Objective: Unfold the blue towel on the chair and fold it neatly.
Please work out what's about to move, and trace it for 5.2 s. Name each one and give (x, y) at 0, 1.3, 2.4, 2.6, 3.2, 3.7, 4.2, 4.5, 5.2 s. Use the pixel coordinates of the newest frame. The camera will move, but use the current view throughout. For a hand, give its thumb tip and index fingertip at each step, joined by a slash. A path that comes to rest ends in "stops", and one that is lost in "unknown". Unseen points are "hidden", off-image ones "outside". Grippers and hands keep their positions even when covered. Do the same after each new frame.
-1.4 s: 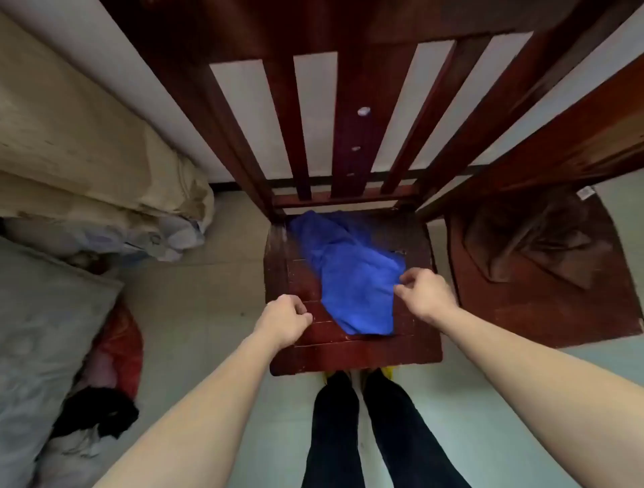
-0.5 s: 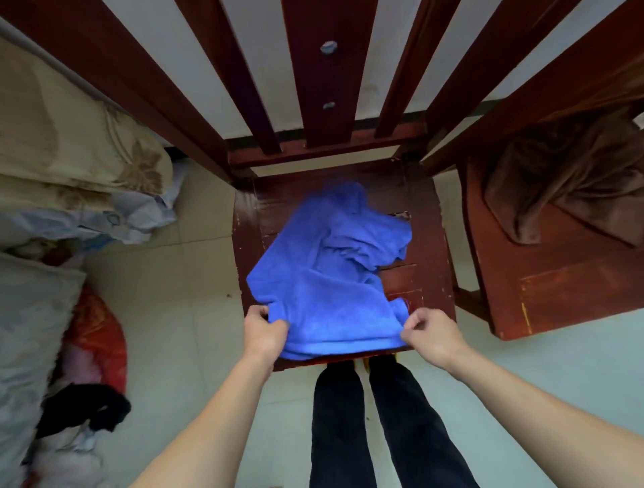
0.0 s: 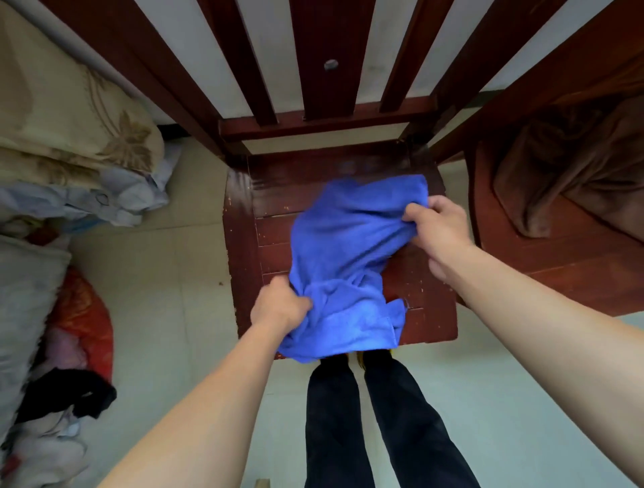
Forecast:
blue towel: (342, 264) (350, 296) (303, 287) (320, 270) (326, 275) (339, 262) (333, 257) (336, 259) (344, 241)
left hand: (309, 301)/(293, 294) (302, 255)/(295, 260) (228, 228)/(230, 232) (238, 229)/(230, 224) (247, 274)/(248, 266) (262, 229)/(259, 232) (230, 222)/(227, 228) (247, 229)/(248, 229) (311, 265)/(285, 266)
right hand: (401, 216)/(411, 212) (433, 251)/(439, 248) (315, 273)/(319, 257) (378, 242)/(380, 234) (339, 222)/(355, 204) (394, 229)/(370, 224) (385, 196)/(396, 193) (372, 180)/(384, 188) (396, 254)/(415, 262)

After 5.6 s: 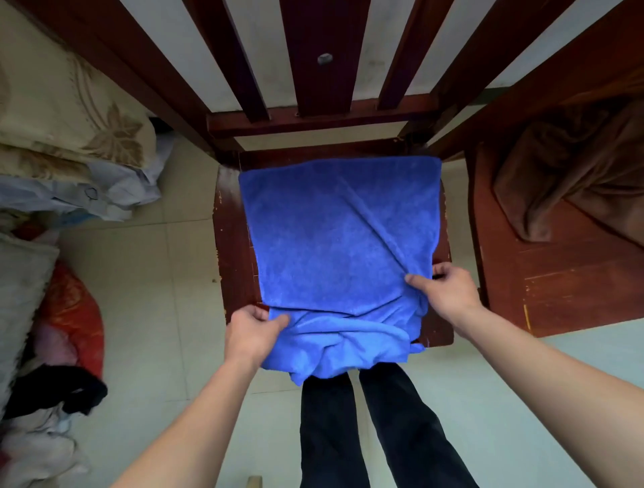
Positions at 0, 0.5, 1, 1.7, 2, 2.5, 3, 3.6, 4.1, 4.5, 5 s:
blue towel: (342, 257) (337, 256) (336, 254) (326, 253) (327, 249) (340, 234) (337, 231) (350, 241) (347, 255) (358, 420) outside
left hand: (287, 317)/(269, 325) (271, 285)/(260, 306) (249, 236)/(242, 247) (254, 282)/(246, 292) (282, 351)/(271, 360) (242, 250)/(234, 256) (298, 285)/(291, 295) (354, 208)/(360, 180) (302, 325)/(308, 310) outside outside
right hand: (407, 278)/(421, 280) (409, 218)/(429, 230) (416, 207)/(431, 213) (425, 254)/(430, 251) (401, 346)/(409, 350) (418, 207)/(426, 201) (436, 299)/(436, 292) (416, 339)/(406, 325) (455, 380)/(461, 378) outside outside

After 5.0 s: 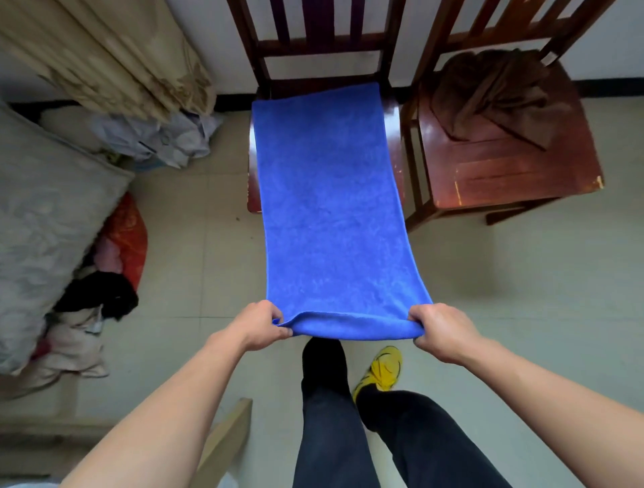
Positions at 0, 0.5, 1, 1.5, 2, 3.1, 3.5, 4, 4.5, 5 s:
blue towel: (332, 221) (318, 166) (307, 122) (321, 138) (324, 142) (326, 165) (325, 155) (322, 154) (324, 164) (329, 176)
left hand: (291, 331)/(268, 330) (257, 242)/(246, 246) (233, 113)/(229, 111) (253, 90)/(253, 91) (266, 114)/(255, 116) (280, 231)/(267, 228) (281, 172)/(286, 164) (255, 176)/(244, 174) (301, 224)/(293, 224) (288, 267)/(276, 263)
right hand: (427, 334)/(422, 331) (417, 218)/(426, 210) (391, 83)/(399, 72) (380, 73)/(384, 71) (380, 90)/(389, 84) (396, 213)/(402, 212) (388, 200)/(391, 200) (378, 192)/(381, 190) (396, 208)/(394, 206) (411, 195)/(410, 192)

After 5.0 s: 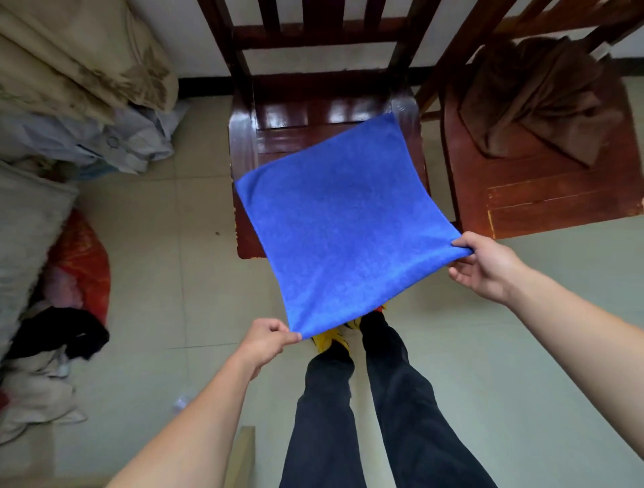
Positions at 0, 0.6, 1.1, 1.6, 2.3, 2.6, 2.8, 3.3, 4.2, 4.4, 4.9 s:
blue towel: (344, 221) (343, 230) (335, 206) (331, 193) (335, 189) (337, 183) (340, 175) (307, 188) (305, 202) (322, 190) (343, 188)
left hand: (301, 340)/(286, 339) (287, 328)/(278, 325) (250, 264)/(237, 253) (233, 178)/(227, 171) (297, 178)/(301, 169) (326, 189)/(329, 166) (305, 164)/(300, 153) (222, 199)/(224, 193) (299, 175)/(301, 177) (310, 147)/(303, 160) (314, 180)/(305, 161)
right hand: (452, 248)/(450, 244) (460, 244)/(461, 240) (451, 180)/(453, 183) (400, 123)/(398, 127) (396, 148)/(412, 143) (393, 171)/(400, 171) (397, 153)/(400, 140) (301, 217)/(294, 200) (328, 229)/(350, 212) (359, 207)/(363, 196) (400, 227)/(386, 211)

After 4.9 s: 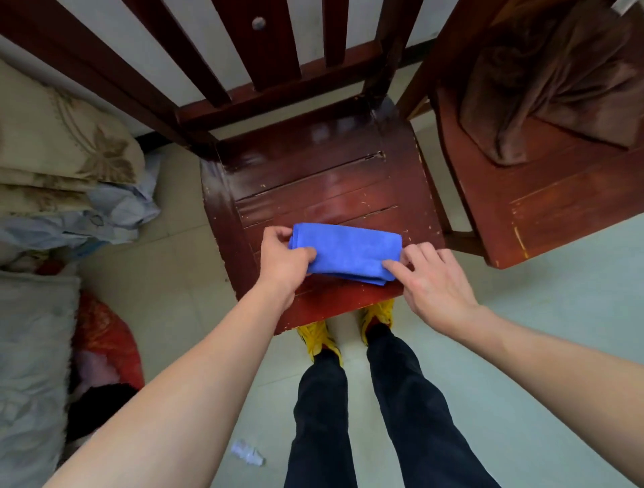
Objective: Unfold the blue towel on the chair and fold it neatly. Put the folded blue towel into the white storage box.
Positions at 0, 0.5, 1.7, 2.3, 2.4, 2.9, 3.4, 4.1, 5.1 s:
blue towel: (345, 253) (349, 254) (414, 416) hidden hidden hidden hidden hidden outside
left hand: (311, 254)/(296, 235) (315, 269)/(319, 254) (340, 361)/(358, 339) outside outside outside unknown
right hand: (418, 281)/(398, 265) (374, 275)/(373, 277) (421, 405)/(429, 374) outside outside outside outside outside outside

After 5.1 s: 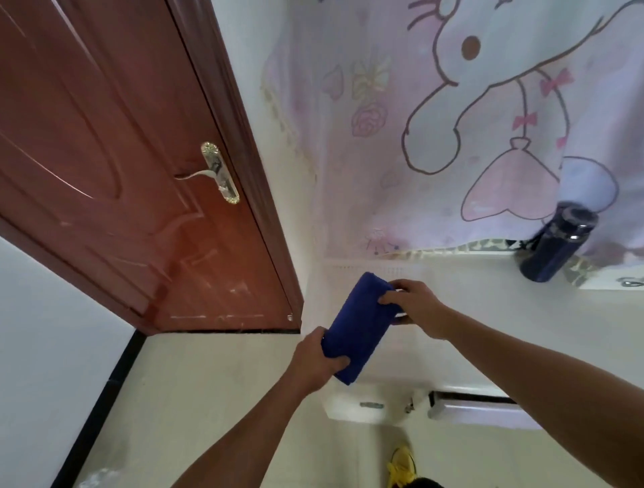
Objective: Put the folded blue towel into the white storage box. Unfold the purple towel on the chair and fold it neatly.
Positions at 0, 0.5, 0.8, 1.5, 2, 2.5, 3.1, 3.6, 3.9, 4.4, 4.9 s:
blue towel: (360, 327) (341, 287) (333, 289) (336, 290) (356, 299) hidden hidden hidden hidden hidden hidden
left hand: (347, 363)/(338, 344) (334, 312)/(331, 301) (342, 320)/(337, 325) (338, 327)/(337, 331) outside unknown
right hand: (379, 302)/(380, 294) (346, 277)/(353, 275) (339, 281)/(350, 286) (345, 273)/(339, 270) (239, 444)/(222, 441) outside unknown

